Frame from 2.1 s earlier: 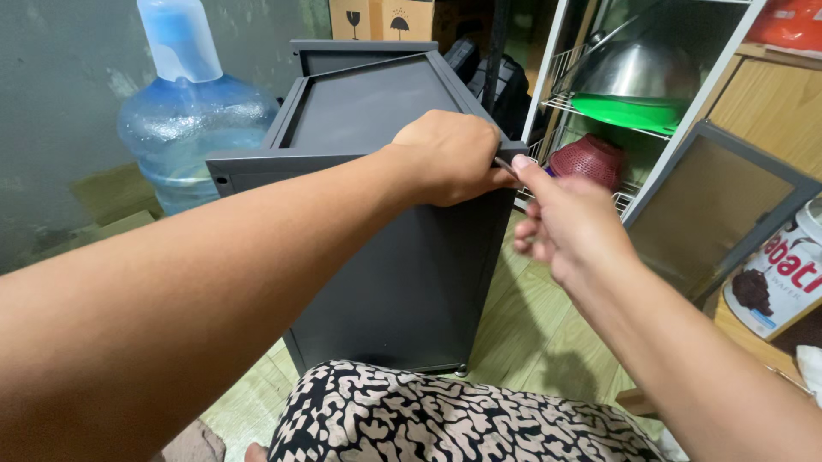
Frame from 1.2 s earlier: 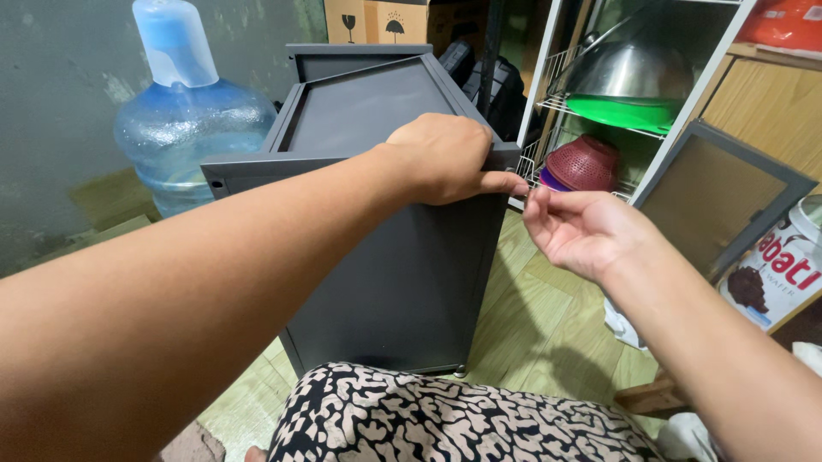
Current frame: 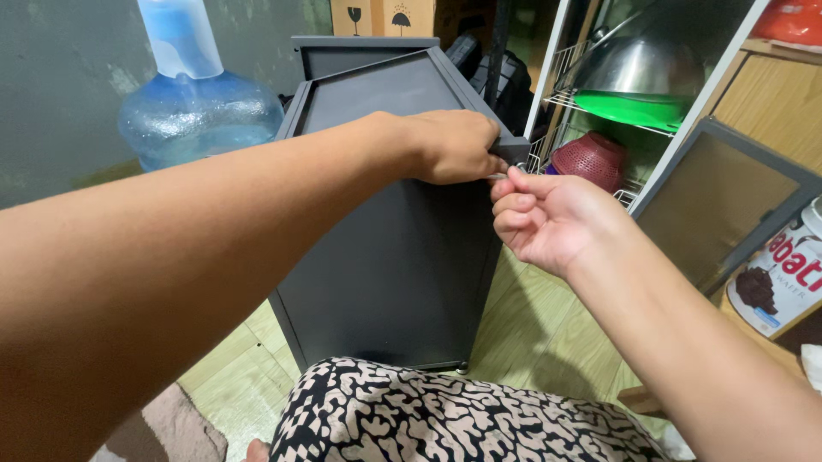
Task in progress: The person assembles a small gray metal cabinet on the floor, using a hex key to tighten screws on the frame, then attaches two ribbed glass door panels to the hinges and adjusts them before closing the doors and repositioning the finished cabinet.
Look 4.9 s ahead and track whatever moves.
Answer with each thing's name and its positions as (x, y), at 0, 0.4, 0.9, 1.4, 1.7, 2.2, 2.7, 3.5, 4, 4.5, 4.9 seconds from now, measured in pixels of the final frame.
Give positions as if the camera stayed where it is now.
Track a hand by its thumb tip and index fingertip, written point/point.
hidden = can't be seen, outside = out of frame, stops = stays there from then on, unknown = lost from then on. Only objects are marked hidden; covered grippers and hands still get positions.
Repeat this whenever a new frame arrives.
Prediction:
silver hex key: (501, 176) (519, 153) (528, 154) (536, 146) (538, 184) (529, 192) (522, 177) (524, 170) (531, 155) (539, 149) (532, 168)
left hand: (499, 167)/(474, 159) (502, 176)/(472, 161) (513, 176)/(481, 163) (520, 179)/(477, 160) (518, 180)/(476, 158) (521, 175)/(475, 159) (524, 173)/(481, 155) (523, 181)/(478, 156) stops
right hand: (511, 171)/(508, 179) (525, 171)/(527, 160) (523, 150)/(512, 174) (542, 123)/(548, 152) (546, 181)/(547, 189) (535, 184)/(528, 209) (534, 175)/(540, 167) (529, 162)/(538, 170) (529, 155)/(537, 167) (535, 153)/(541, 168) (543, 156)/(549, 171)

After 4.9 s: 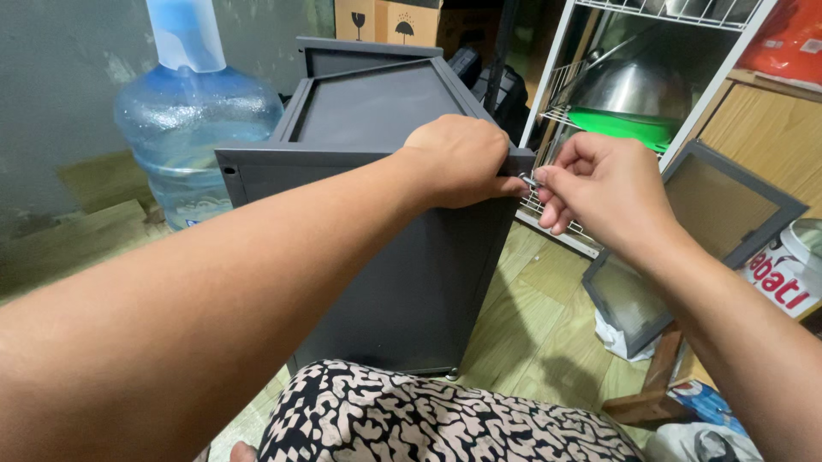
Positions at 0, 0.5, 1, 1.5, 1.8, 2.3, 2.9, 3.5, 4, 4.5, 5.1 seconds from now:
silver hex key: (534, 181) (527, 159) (556, 170) (530, 183) (529, 185) (503, 209) (492, 199) (494, 193) (554, 167) (534, 183) (499, 213)
left hand: (523, 195)/(479, 173) (524, 192)/(479, 169) (510, 186)/(479, 168) (523, 190)/(476, 171) (520, 189)/(477, 169) (512, 190)/(479, 168) (509, 189)/(477, 170) (508, 188)/(480, 169) (503, 199)/(484, 171) (521, 189)/(478, 172) (474, 215)/(481, 166)
right hand: (545, 169)/(551, 184) (522, 177)/(532, 186) (540, 173)/(533, 177) (543, 178)/(550, 173) (538, 194)/(543, 182) (519, 195)/(507, 207) (511, 188)/(506, 216) (506, 198)/(507, 186) (551, 167)/(552, 174) (547, 186)/(550, 192) (519, 193)/(507, 210)

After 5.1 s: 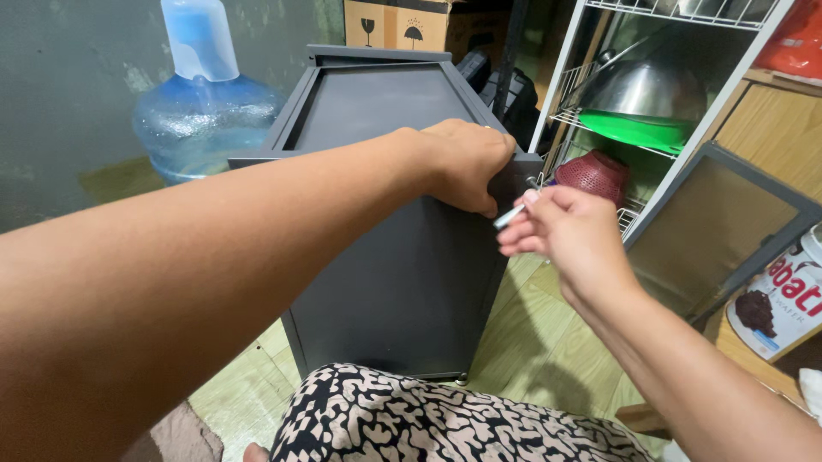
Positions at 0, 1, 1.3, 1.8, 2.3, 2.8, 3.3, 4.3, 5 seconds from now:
gray metal cabinet: (398, 228) (397, 229) (398, 230) (405, 221) (416, 219) (420, 218) (410, 218) (404, 217) (403, 215)
silver hex key: (511, 213) (504, 200) (526, 206) (502, 193) (509, 177) (529, 159) (522, 193) (528, 200) (528, 198)
left hand: (486, 215)/(493, 167) (470, 215)/(487, 183) (475, 212)/(485, 181) (508, 194)/(487, 172) (511, 191)/(490, 171) (518, 185)/(487, 170) (519, 189)/(478, 166) (505, 202)/(481, 164) (503, 200)/(477, 169)
right hand: (531, 193)/(519, 210) (529, 193)/(516, 201) (525, 201)/(524, 229) (528, 186)/(511, 196) (528, 181)/(519, 200) (522, 162)/(539, 174) (541, 192)/(537, 199) (523, 206)/(508, 223) (519, 207)/(504, 222)

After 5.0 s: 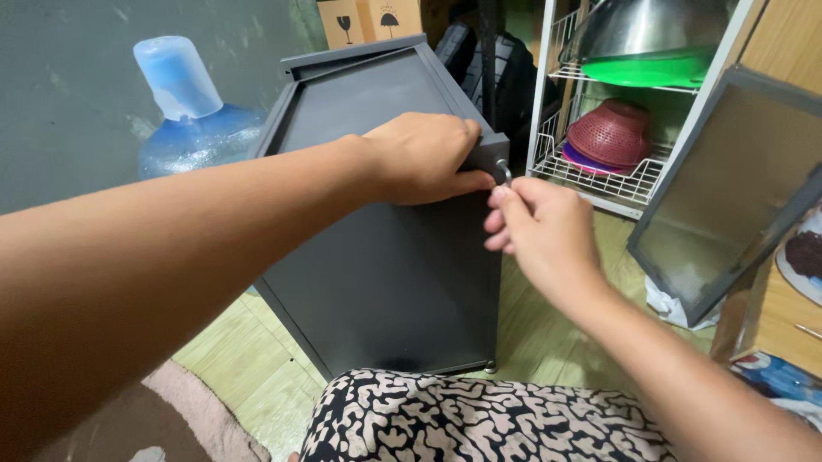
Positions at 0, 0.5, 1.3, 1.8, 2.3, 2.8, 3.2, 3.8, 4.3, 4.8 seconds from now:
left hand: (483, 184)/(452, 155) (490, 178)/(456, 160) (499, 166)/(456, 161) (482, 163)/(449, 158) (491, 161)/(451, 157) stops
right hand: (499, 189)/(488, 207) (513, 181)/(520, 184) (521, 192)/(519, 191) (517, 181)/(522, 174) (511, 182)/(518, 176) (514, 184)/(519, 176) (514, 174)/(523, 165) (513, 182)/(518, 172) (515, 177)/(522, 168) (509, 178)/(511, 171)

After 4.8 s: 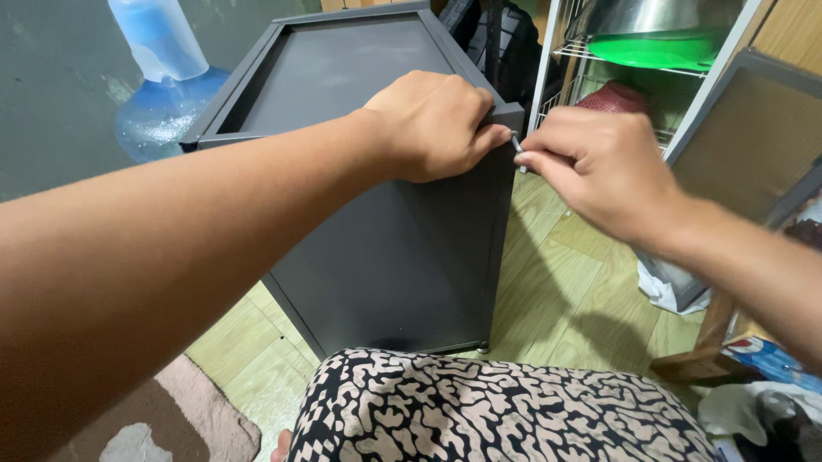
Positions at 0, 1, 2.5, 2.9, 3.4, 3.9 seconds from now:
silver hex key: (519, 150) (500, 129) (545, 119) (543, 139) (542, 140) (525, 160)
left hand: (506, 133)/(466, 131) (510, 155)/(463, 130) (515, 150)/(467, 130) (525, 152)/(462, 135) stops
right hand: (523, 156)/(526, 148) (524, 136)/(507, 133) (568, 89)/(565, 101) (564, 117)/(559, 129) (555, 139)/(557, 125) (524, 173)/(525, 175)

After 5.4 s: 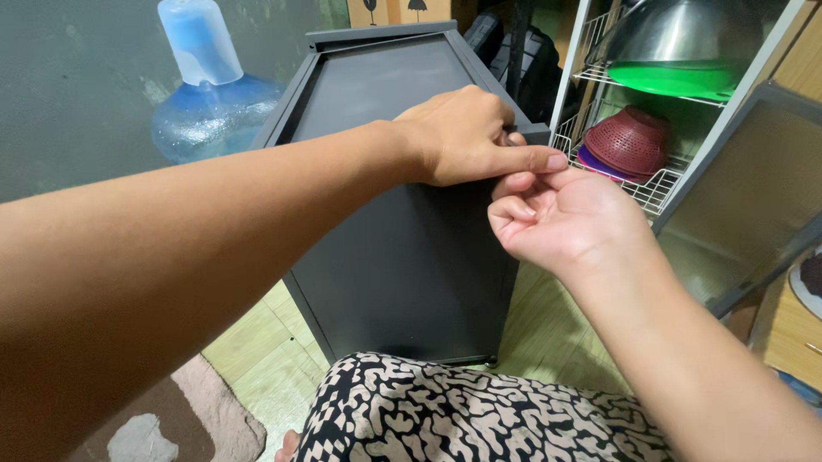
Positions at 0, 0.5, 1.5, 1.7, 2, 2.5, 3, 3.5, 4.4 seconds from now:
silver hex key: hidden (525, 142) (556, 142) (565, 140) (571, 151) (550, 165) (546, 166) (548, 168) hidden
left hand: (556, 163)/(491, 168) (553, 153)/(500, 151) (561, 167)/(496, 155) (560, 168)/(496, 157) (558, 172)/(491, 161) (560, 178)/(490, 159) (557, 178)/(490, 159) (555, 177)/(480, 158) (541, 169)/(489, 152)
right hand: (534, 158)/(528, 144) (564, 151)/(521, 175) (561, 109)/(551, 131) (579, 119)/(565, 134) (593, 136)/(583, 147) (581, 170)/(572, 172) (574, 179)/(562, 175) (572, 170)/(554, 178) (529, 175)/(507, 198)

